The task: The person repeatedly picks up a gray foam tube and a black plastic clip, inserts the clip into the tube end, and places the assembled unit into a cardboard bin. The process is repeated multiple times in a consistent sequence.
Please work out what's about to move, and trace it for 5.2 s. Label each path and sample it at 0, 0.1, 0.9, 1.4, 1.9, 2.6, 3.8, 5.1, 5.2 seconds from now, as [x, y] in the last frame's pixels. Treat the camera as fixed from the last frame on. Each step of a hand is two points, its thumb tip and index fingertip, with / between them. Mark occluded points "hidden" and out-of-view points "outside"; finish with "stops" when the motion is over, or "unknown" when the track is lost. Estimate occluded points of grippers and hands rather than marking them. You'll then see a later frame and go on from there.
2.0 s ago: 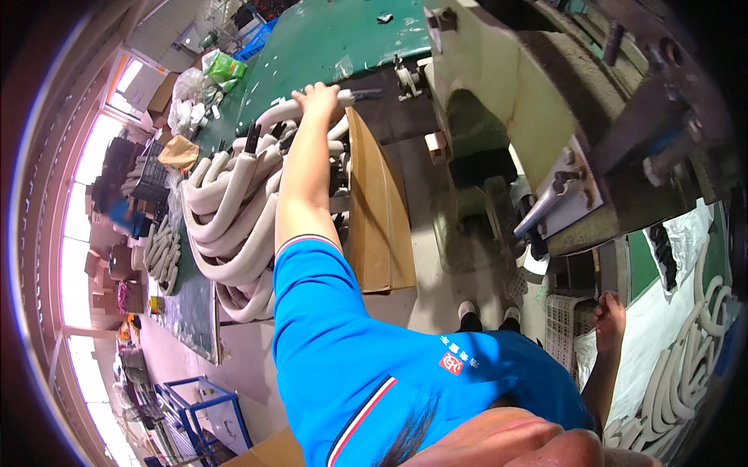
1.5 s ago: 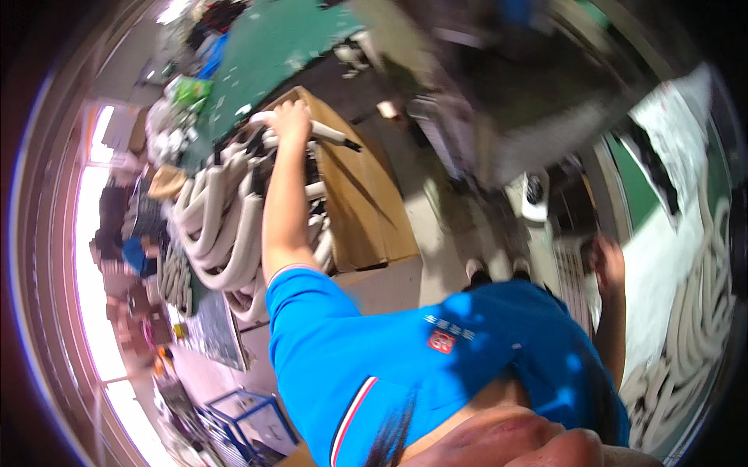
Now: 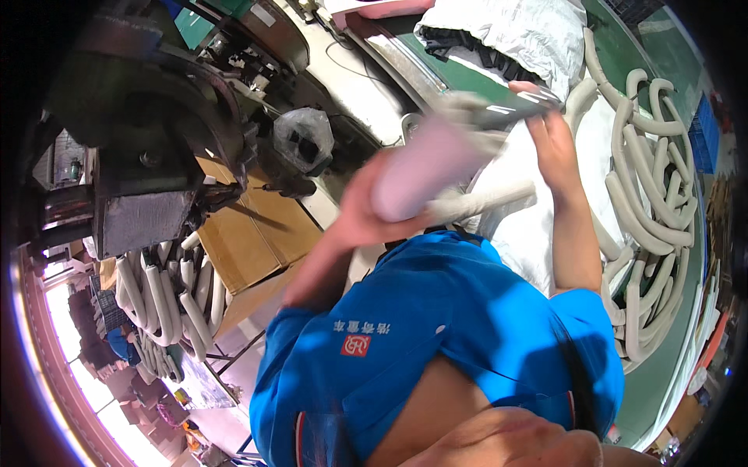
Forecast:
curved gray foam tube with metal ends: [403, 204] [340, 226] [354, 261] [373, 229] [351, 230] [304, 257] [270, 215] [272, 221] [271, 221]
black plastic clip: hidden hidden hidden [507, 115] [421, 144] [304, 197] [332, 128] [321, 136] [324, 137]
bunch of black plastic clips: [514, 72] [514, 72] [500, 73] [501, 132] hidden hidden hidden hidden hidden
left hand: [423, 223]/[419, 164] [348, 249]/[346, 193] [362, 261]/[345, 228] [383, 242]/[372, 214] [360, 239]/[344, 212] [306, 253]/[291, 235] [280, 219]/[272, 202] stops
right hand: [523, 114]/[517, 87] [516, 91]/[514, 85] [488, 74]/[498, 64] [508, 122]/[499, 108] [424, 111]/[424, 125] [298, 170]/[305, 178] [313, 127]/[308, 127] [327, 128]/[321, 122] [329, 132]/[326, 125]

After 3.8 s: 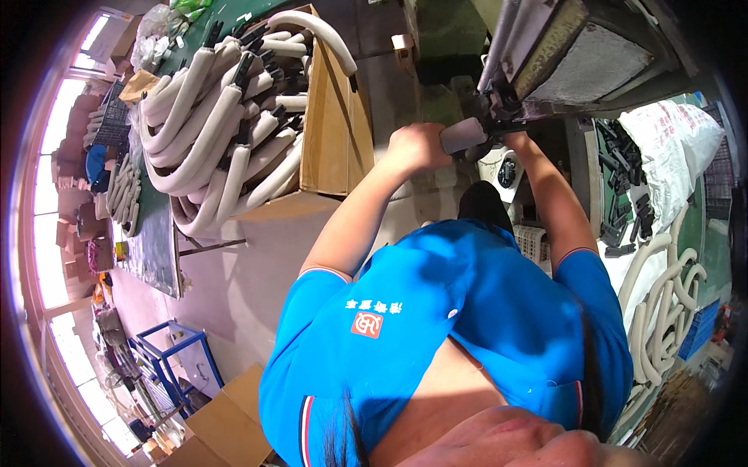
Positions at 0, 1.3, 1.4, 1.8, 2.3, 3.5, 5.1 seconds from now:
curved gray foam tube with metal ends: [432, 149] [429, 157] [430, 157] [428, 153] [395, 193] [505, 242] [521, 243]
black plastic clip: [505, 126] [503, 126] [503, 128] [503, 128] [485, 187] [551, 255] [442, 167]
left hand: [446, 162]/[441, 141] [443, 162]/[437, 144] [444, 162]/[438, 144] [441, 161]/[434, 145] [411, 203]/[415, 184] [498, 259]/[503, 237] [430, 178]/[420, 164]
right hand: [491, 111]/[485, 108] [513, 125]/[512, 117] [511, 129]/[511, 121] [520, 114]/[522, 112] [508, 123]/[508, 116] [542, 253]/[538, 231] [541, 237]/[529, 218]

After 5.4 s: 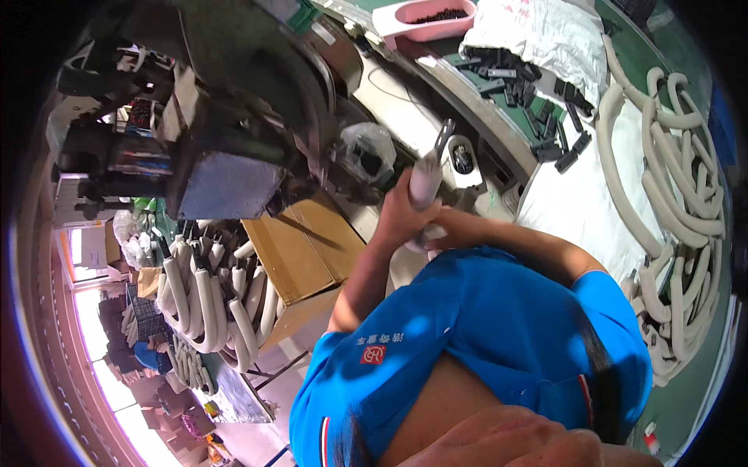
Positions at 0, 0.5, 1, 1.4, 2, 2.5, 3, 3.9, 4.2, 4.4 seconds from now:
curved gray foam tube with metal ends: [421, 210] [408, 266] [426, 288] [427, 290] [418, 293] [407, 262] [389, 253] [388, 286] [393, 288] [393, 279]
black plastic clip: [350, 250] [397, 250] [436, 250] [440, 242] [431, 231] [424, 232] hidden hidden hidden hidden
handful of small black rivets: hidden [457, 11] [457, 11] [433, 18] outside outside hidden hidden hidden hidden
left hand: [440, 204]/[420, 172] [422, 269]/[404, 252] [440, 285]/[422, 279] [438, 289]/[420, 281] [427, 290]/[416, 285] [414, 269]/[407, 259] [400, 264]/[390, 251] [392, 288]/[381, 279] [401, 289]/[393, 282] [403, 284]/[395, 276]
right hand: [427, 238]/[423, 224] [460, 1]/outside [437, 37]/[434, 17] [447, 26]/[437, 16] [438, 3]/[439, 1] outside unknown

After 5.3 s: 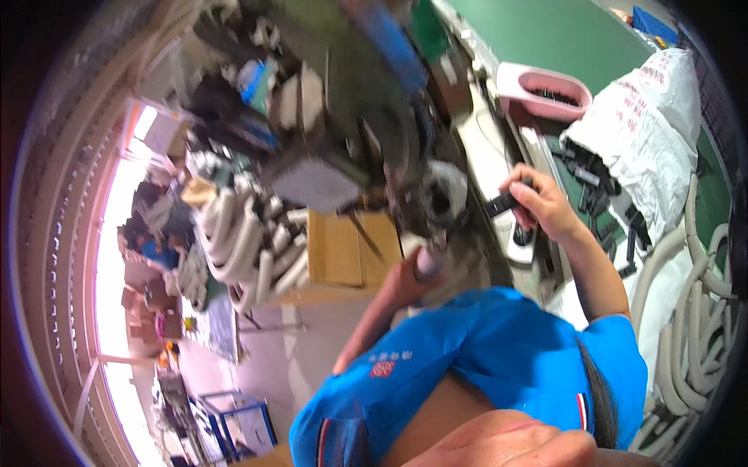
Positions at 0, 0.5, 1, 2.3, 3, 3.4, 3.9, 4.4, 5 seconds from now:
curved gray foam tube with metal ends: [425, 271] [409, 284] [399, 298] [387, 241] [383, 245] [384, 241] [347, 306] [347, 298] [344, 318]
black plastic clip: [507, 200] [467, 228] [438, 262] [430, 210] [437, 207] [434, 207] [414, 307] [410, 295] [358, 313]
left hand: [442, 278]/[428, 248] [419, 291]/[413, 267] [407, 306]/[404, 287] [391, 249]/[389, 230] [395, 243]/[392, 227] [394, 243]/[393, 226] [380, 323]/[382, 301] [393, 311]/[385, 293] [361, 318]/[346, 312]
right hand: [514, 187]/[505, 193] [483, 211]/[475, 215] [446, 237]/[446, 251] [431, 195]/[437, 182] [438, 187]/[445, 192] [433, 182]/[442, 191] [405, 288]/[433, 303] [408, 268]/[425, 286] [444, 191]/[437, 180]

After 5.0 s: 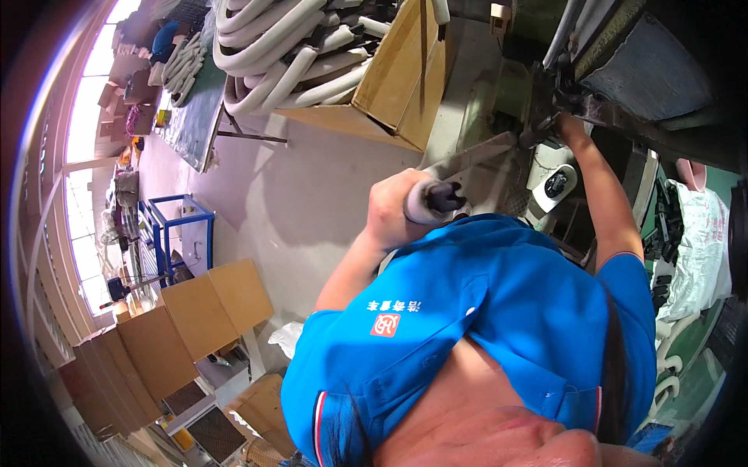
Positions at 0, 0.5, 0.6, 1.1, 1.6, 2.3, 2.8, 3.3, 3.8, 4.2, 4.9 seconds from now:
curved gray foam tube with metal ends: [421, 193] [437, 195] [440, 195] [453, 199] [489, 223] [493, 231] [484, 230] [500, 226] [493, 257] [491, 238] [497, 246]
black plastic clip: [529, 138] [518, 167] [518, 173] [544, 182] hidden hidden hidden hidden hidden hidden hidden
black plastic clip: [445, 197] [461, 180] [467, 183] [482, 187] [538, 229] [552, 254] [529, 324] [521, 327] [539, 303] [529, 327] [524, 325]
left hand: [441, 203]/[432, 188] [449, 201]/[445, 179] [453, 203]/[448, 178] [470, 208]/[468, 182] [493, 242]/[507, 213] [507, 251]/[521, 224] [494, 280]/[520, 272] [499, 291]/[515, 270] [507, 278]/[520, 258] [499, 288]/[514, 272] [497, 293]/[519, 274]
right hand: [550, 108]/[549, 93] [565, 110]/[569, 94] [564, 112]/[564, 106] [567, 130]/[561, 134] [535, 232]/[540, 222] [530, 275]/[545, 236] [542, 303]/[542, 284] [527, 313]/[528, 303] [551, 288]/[528, 276] [539, 301]/[531, 294] [536, 293]/[532, 272]

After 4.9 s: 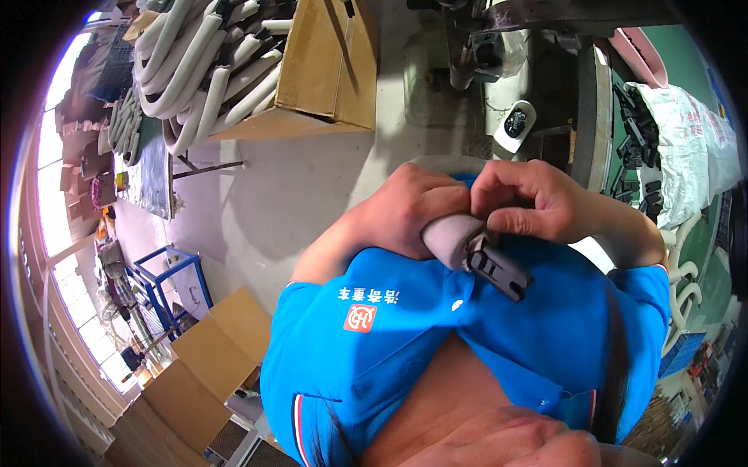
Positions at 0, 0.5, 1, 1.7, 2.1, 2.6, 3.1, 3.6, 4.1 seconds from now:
curved gray foam tube with metal ends: [435, 193] [411, 186] [444, 207] [449, 181] [442, 170] [414, 178] [371, 158] [133, 227] [94, 52]
black plastic clip: hidden [485, 119] [528, 130] [598, 155] [598, 131] [477, 139] [461, 127] hidden hidden
black plastic clip: [499, 270] [515, 197] [540, 215] [530, 147] [482, 100] [509, 179] [478, 176] [188, 72] hidden
left hand: [458, 244]/[472, 216] [452, 208]/[453, 175] [476, 218]/[477, 184] [476, 217]/[477, 163] [463, 199]/[469, 139] [457, 195]/[465, 162] [442, 185]/[446, 154] [159, 202]/[131, 209] [127, 10]/outside
right hand: [494, 230]/[483, 209] [538, 193]/[556, 182] [490, 223]/[495, 189] [454, 219]/[472, 170] [444, 188]/[462, 163] [520, 170]/[518, 152] [477, 149]/[479, 147] [520, 95]/[502, 93] [568, 147]/[559, 150]

